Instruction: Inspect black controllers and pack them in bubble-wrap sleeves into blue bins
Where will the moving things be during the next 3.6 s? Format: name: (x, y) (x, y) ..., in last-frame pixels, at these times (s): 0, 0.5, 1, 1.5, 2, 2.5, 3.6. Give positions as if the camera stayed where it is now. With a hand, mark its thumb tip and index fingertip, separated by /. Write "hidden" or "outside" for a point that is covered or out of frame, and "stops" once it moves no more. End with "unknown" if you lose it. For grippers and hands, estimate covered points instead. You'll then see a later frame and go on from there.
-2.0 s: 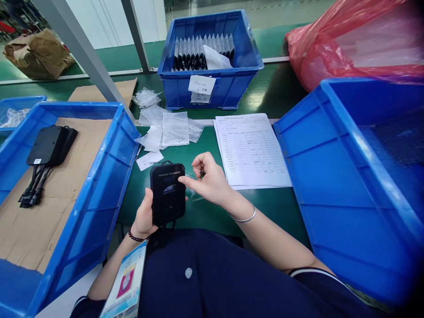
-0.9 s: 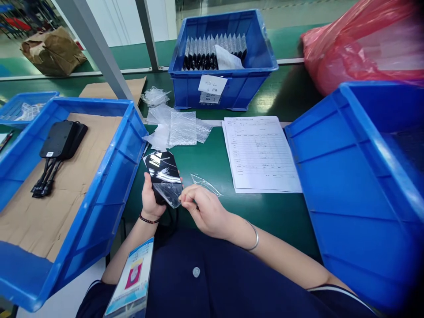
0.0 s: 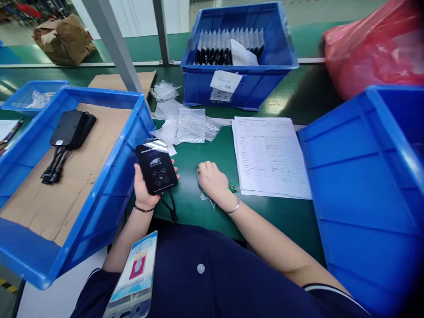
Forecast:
black controller with cables: (156, 166) (168, 163) (250, 148) (263, 142) (226, 160) (210, 170) (205, 164)
green utility knife: (229, 185) (233, 175) stops
bubble-wrap sleeve: (191, 125) (191, 125) (194, 121) (202, 134) (171, 128) (184, 125) (201, 156)
left hand: (136, 163)/(164, 156) (150, 157)/(178, 152) (187, 136)/(182, 126) (206, 161)/(203, 154) (173, 136)/(168, 135) (178, 135)/(179, 132) (201, 158)/(199, 145)
right hand: (203, 169)/(203, 172) (191, 180)/(191, 181) (229, 175)/(224, 181) (223, 156)/(226, 154) (214, 197)/(216, 205) (210, 207)/(216, 212) (208, 203)/(210, 198)

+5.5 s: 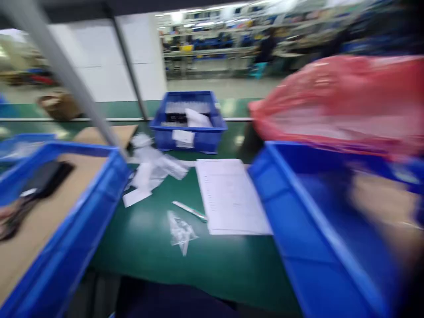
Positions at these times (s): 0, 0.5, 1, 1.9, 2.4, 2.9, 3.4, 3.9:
black controller with cables: (41, 179) (42, 175) (39, 249) (154, 211) (149, 209) (147, 207) (147, 208) (144, 204)

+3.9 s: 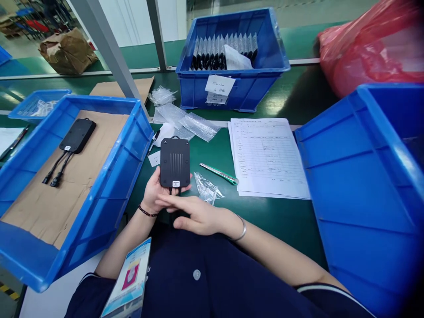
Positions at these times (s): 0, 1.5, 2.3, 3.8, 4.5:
black controller with cables: (175, 163) (176, 166) (164, 174) (175, 183) (175, 184)
clear protective film: hidden (176, 166) (164, 173) (175, 183) (175, 184)
green utility knife: (219, 173) (219, 173) (211, 163) (208, 166) (208, 166)
left hand: (161, 166)/(181, 163) (164, 168)/(169, 160) (149, 164)/(169, 162) (160, 169)/(183, 170) (160, 170)/(183, 171)
right hand: (170, 223)/(160, 200) (178, 198)/(178, 201) (206, 163)/(203, 160) (200, 163)/(194, 161) (200, 164)/(193, 162)

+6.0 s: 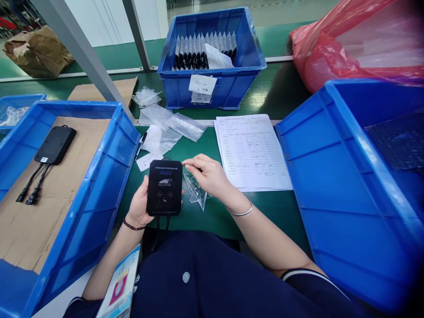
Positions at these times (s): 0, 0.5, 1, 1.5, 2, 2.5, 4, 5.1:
green utility knife: (195, 169) (196, 168) (197, 169) (197, 170) (198, 169) (198, 169) (197, 166) (185, 166)
right hand: (188, 165)/(181, 164) (188, 166)/(181, 164) (188, 166)/(181, 165) (188, 167)/(181, 165) (189, 166)/(181, 164) (189, 166)/(182, 164) (182, 169)/(187, 167) (176, 166)/(180, 166)

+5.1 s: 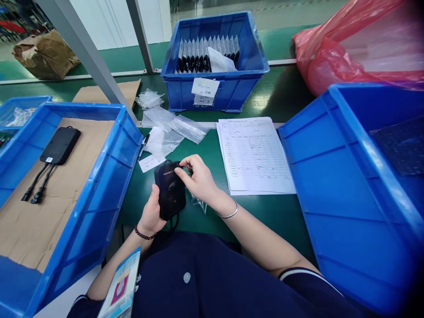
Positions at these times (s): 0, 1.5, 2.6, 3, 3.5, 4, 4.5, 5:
black controller with cables: (170, 189) (167, 192) (147, 172) (219, 138) (222, 137) (225, 142) (196, 171) (184, 179)
clear protective film: (170, 185) (185, 132) (199, 198) stops
green utility knife: (189, 169) (197, 147) (189, 180) (203, 188) stops
bubble-wrap sleeve: (169, 143) (169, 143) (169, 143) (167, 140) (171, 174) (175, 165) (143, 152) (167, 154)
left hand: (157, 183)/(174, 178) (143, 178)/(176, 174) (126, 165)/(150, 156) (177, 153)/(172, 148) (155, 168)/(153, 166) (171, 180)/(167, 165) (143, 152)/(142, 148) (161, 153)/(166, 146)
right hand: (179, 169)/(183, 168) (184, 145)/(188, 148) (179, 181)/(180, 176) (220, 166)/(205, 171) (200, 165)/(201, 152) (196, 168)/(198, 163) (197, 204)/(208, 221) (194, 207)/(207, 220)

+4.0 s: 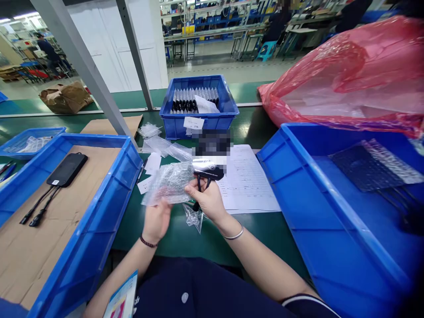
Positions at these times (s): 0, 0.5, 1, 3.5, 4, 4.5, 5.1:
black controller with cables: (209, 165) (189, 189) (179, 197) hidden (367, 167) stops
black controller with cables: (68, 169) (68, 169) (68, 169) (70, 166) (82, 182) (109, 219) (152, 197)
bubble-wrap sleeve: (170, 184) (145, 173) (164, 175) hidden (367, 166) stops
left hand: (166, 197)/(163, 185) (144, 173)/(142, 170) (158, 174)/(162, 168) (72, 170)/(58, 177) unknown
right hand: (187, 186)/(189, 183) (189, 219)/(199, 237) (186, 223)/(199, 236) unknown

